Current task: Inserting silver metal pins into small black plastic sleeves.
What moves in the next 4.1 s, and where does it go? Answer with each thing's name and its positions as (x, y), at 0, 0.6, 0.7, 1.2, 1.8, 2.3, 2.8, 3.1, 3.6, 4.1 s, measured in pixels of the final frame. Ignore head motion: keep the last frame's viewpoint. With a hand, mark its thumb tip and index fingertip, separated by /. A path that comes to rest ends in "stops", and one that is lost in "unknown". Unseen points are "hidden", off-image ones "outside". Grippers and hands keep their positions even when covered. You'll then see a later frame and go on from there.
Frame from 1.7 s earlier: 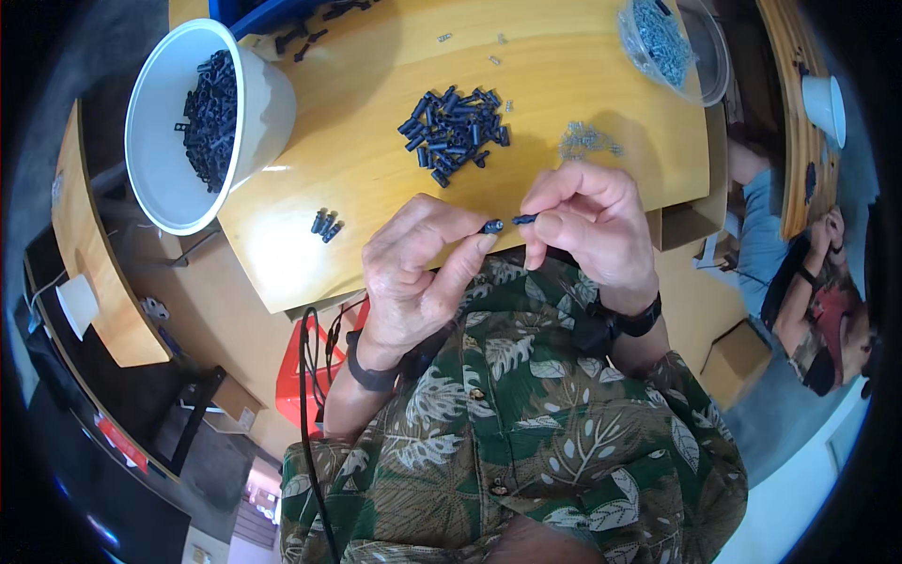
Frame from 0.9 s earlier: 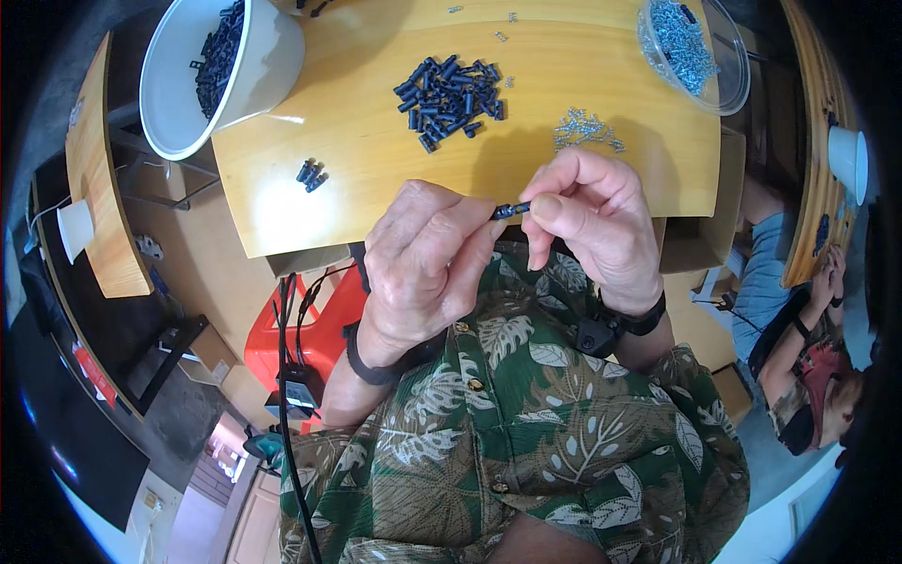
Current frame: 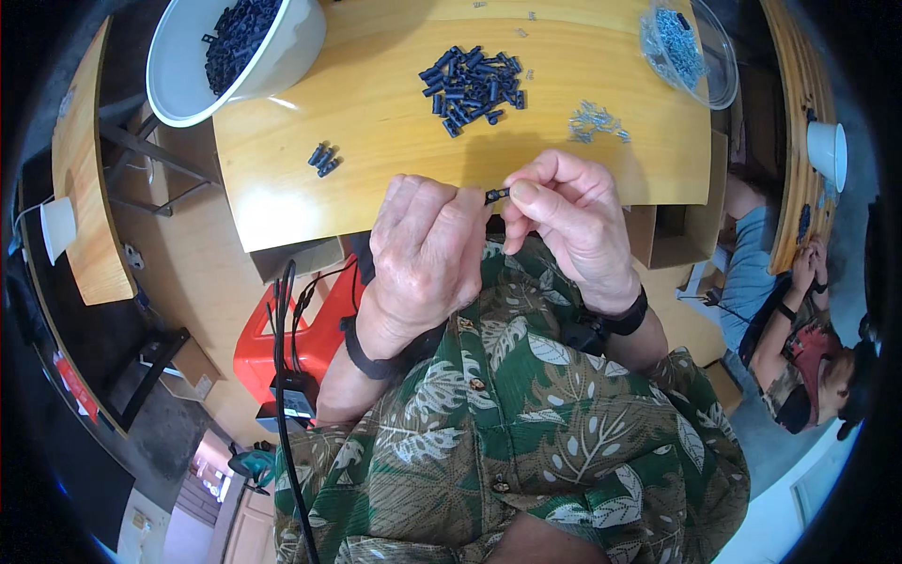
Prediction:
black plastic sleeve: (490, 196) (490, 196) (490, 197) (490, 201) (492, 198) (492, 203) (486, 193) (484, 203) (458, 207) (436, 211)
left hand: (470, 212)/(479, 191) (478, 210)/(476, 192) (479, 212)/(478, 193) (479, 212)/(482, 193) (482, 211)/(480, 188) (482, 218)/(477, 201) (480, 212)/(473, 192) (477, 220)/(474, 188) (463, 236)/(460, 213) (431, 225)/(422, 204)
right hand: (521, 185)/(513, 190) (523, 183)/(513, 189) (524, 186)/(514, 191) (515, 189)/(508, 192) (522, 182)/(504, 188) (517, 184)/(513, 195) (509, 177)/(506, 189) (492, 208)/(469, 202) (459, 232)/(454, 218) (446, 225)/(431, 218)

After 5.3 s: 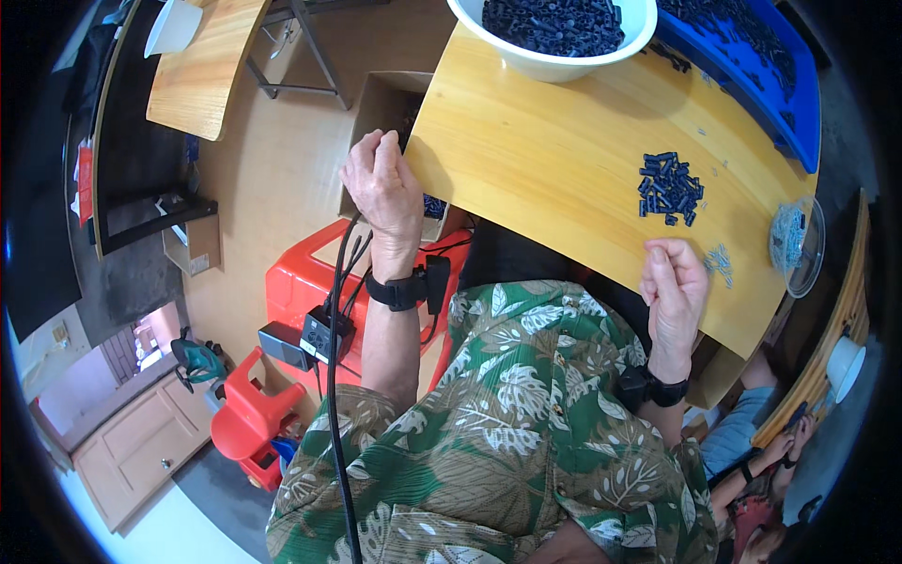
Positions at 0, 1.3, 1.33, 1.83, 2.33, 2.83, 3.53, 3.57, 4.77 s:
black plastic sleeve: hidden (634, 198) (635, 199) (663, 269) (631, 279) (617, 253) (632, 247) (632, 248) (640, 289)
small silver spring pin: (721, 207) (721, 207) (721, 207) (721, 207) (721, 207) (721, 207) (706, 202) (710, 203) (675, 295)
left hand: (397, 146)/(398, 132) (583, 185)/(591, 176) (583, 186)/(591, 177) (619, 255)/(636, 239) (610, 282)/(632, 268) (606, 255)/(618, 247) (620, 250)/(629, 240) (621, 251)/(629, 241) (620, 293)/(635, 281)
right hand: (655, 250)/(650, 250) (635, 208)/(642, 207) (636, 209)/(643, 208) (668, 278)/(672, 267) (639, 284)/(649, 285) (689, 223)/(695, 221) (689, 207)/(696, 207) (690, 209)/(696, 210) (654, 297)/(665, 296)

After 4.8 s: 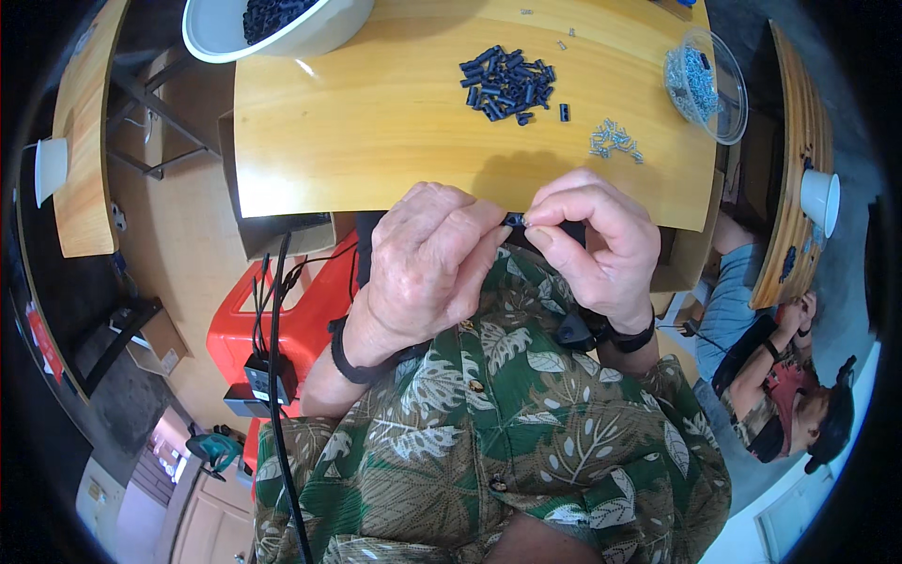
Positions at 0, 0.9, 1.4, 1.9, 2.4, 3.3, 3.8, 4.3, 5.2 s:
black plastic sleeve: (512, 220) (513, 228) (491, 200) (490, 191) (487, 189) (504, 211) stops
small silver spring pin: (521, 220) (518, 229) (503, 192) (505, 179) (499, 179) (514, 208) (514, 213) hidden hidden
black plastic plunger: (524, 117) (524, 117) (524, 117) (530, 122) (553, 135) (550, 201) (539, 211) (531, 215) (522, 207)
left hand: (493, 232)/(496, 214) (496, 241)/(500, 223) (479, 208)/(479, 197) (478, 197)/(477, 189) (475, 196)/(474, 189) (496, 221)/(488, 211) (495, 226)/(489, 213) (501, 227)/(497, 218) (492, 226)/(492, 211)
right hand: (533, 221)/(543, 216) (531, 224)/(523, 219) (515, 191)/(519, 187) (527, 137)/(531, 123) (548, 148)/(548, 138) (563, 211)/(547, 191) (551, 222)/(548, 204) (547, 225)/(544, 211) (534, 205)/(528, 197)

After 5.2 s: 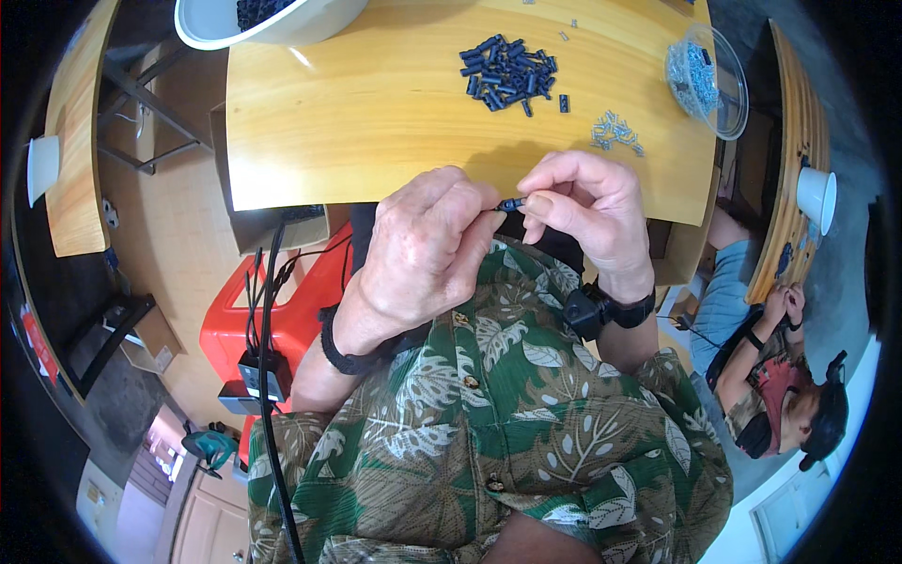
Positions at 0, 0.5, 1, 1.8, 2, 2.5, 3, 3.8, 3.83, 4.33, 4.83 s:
black plastic sleeve: (506, 206) (503, 207) (510, 206) (515, 211) (515, 212) (511, 227) hidden hidden hidden hidden (360, 98)
left hand: (487, 221)/(487, 206) (491, 219)/(488, 208) (502, 222)/(501, 202) (501, 222)/(504, 199) (500, 231)/(506, 203) (490, 239)/(504, 218) (490, 234)/(502, 202) (492, 230)/(505, 202) (492, 232)/(506, 204) (489, 230)/(502, 201) (355, 112)/(345, 104)
right hand: (530, 200)/(524, 192) (524, 201)/(523, 202) (533, 203)/(529, 200) (537, 203)/(531, 201) (538, 208)/(513, 194) (506, 244)/(477, 221) (488, 226)/(484, 210) (514, 230)/(477, 209) (513, 234)/(475, 210) (501, 225)/(466, 208) (555, 129)/(562, 124)

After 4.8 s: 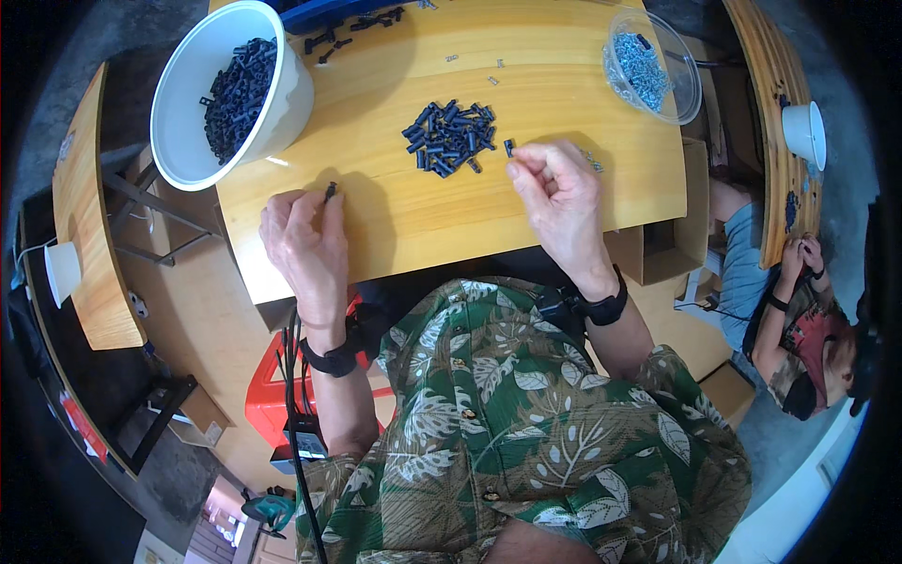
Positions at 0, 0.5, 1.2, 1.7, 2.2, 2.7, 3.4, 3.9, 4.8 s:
black plastic sleeve: (509, 147) (500, 154) (471, 247) (459, 238) (449, 230) (452, 237) (466, 269) (465, 271) (472, 279)
small silver spring pin: (492, 80) (492, 80) (492, 80) (492, 80) (495, 80) (496, 135) (493, 258) (471, 271) (475, 279)
left hand: (333, 200)/(322, 196) (338, 199)/(326, 187) (455, 260)/(459, 238) (453, 247)/(450, 234) (443, 240)/(438, 231) (445, 247)/(441, 237) (468, 281)/(458, 271) (468, 279)/(457, 270) (471, 282)/(466, 273)
right hand: (510, 170)/(515, 164) (506, 168)/(512, 160) (487, 243)/(483, 239) (473, 233)/(471, 231) (507, 88)/(505, 86) (504, 114)/(504, 113) (508, 255)/(500, 247) (488, 266)/(485, 257) (488, 270)/(482, 256)

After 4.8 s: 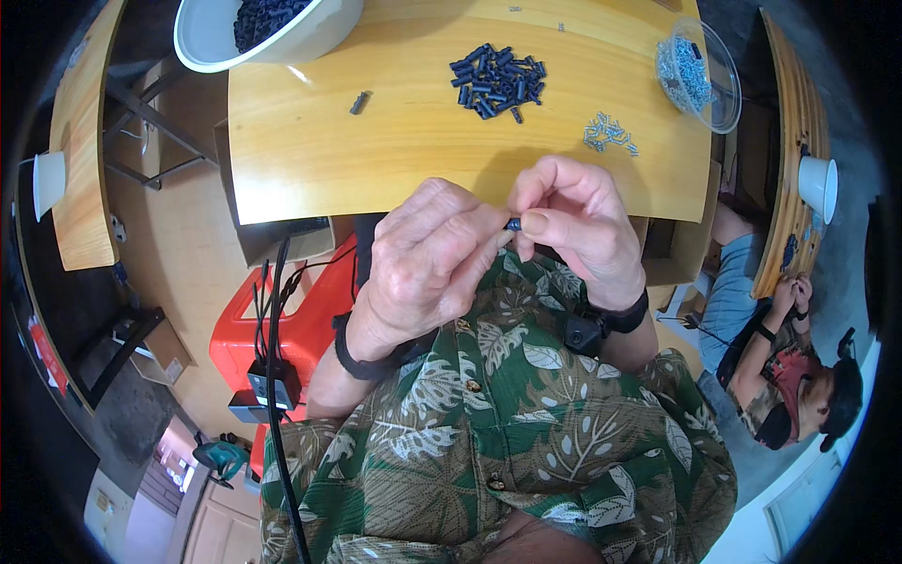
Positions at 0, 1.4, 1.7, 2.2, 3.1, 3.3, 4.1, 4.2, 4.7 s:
black plastic sleeve: (513, 224) (491, 194) (499, 203) (508, 215) (515, 224) stops
small silver spring pin: (519, 224) (499, 189) (508, 199) (517, 212) (523, 222) (522, 219) hidden hidden hidden
black plastic plunger: (516, 114) (530, 157) (551, 188) (550, 219) (540, 223) (537, 221) (531, 214) stops
left hand: (501, 232)/(501, 220) (480, 200)/(475, 192) (491, 215)/(481, 200) (498, 226)/(491, 213) (497, 236)/(499, 216) (493, 233)/(499, 212) (502, 229)/(500, 216) stops
right hand: (526, 221)/(520, 206) (535, 157)/(528, 142) (556, 184)/(545, 165) (564, 220)/(558, 200) (551, 230)/(558, 214) (549, 229)/(556, 216) (540, 214)/(534, 207) (544, 212)/(534, 207) (544, 205)/(534, 206)

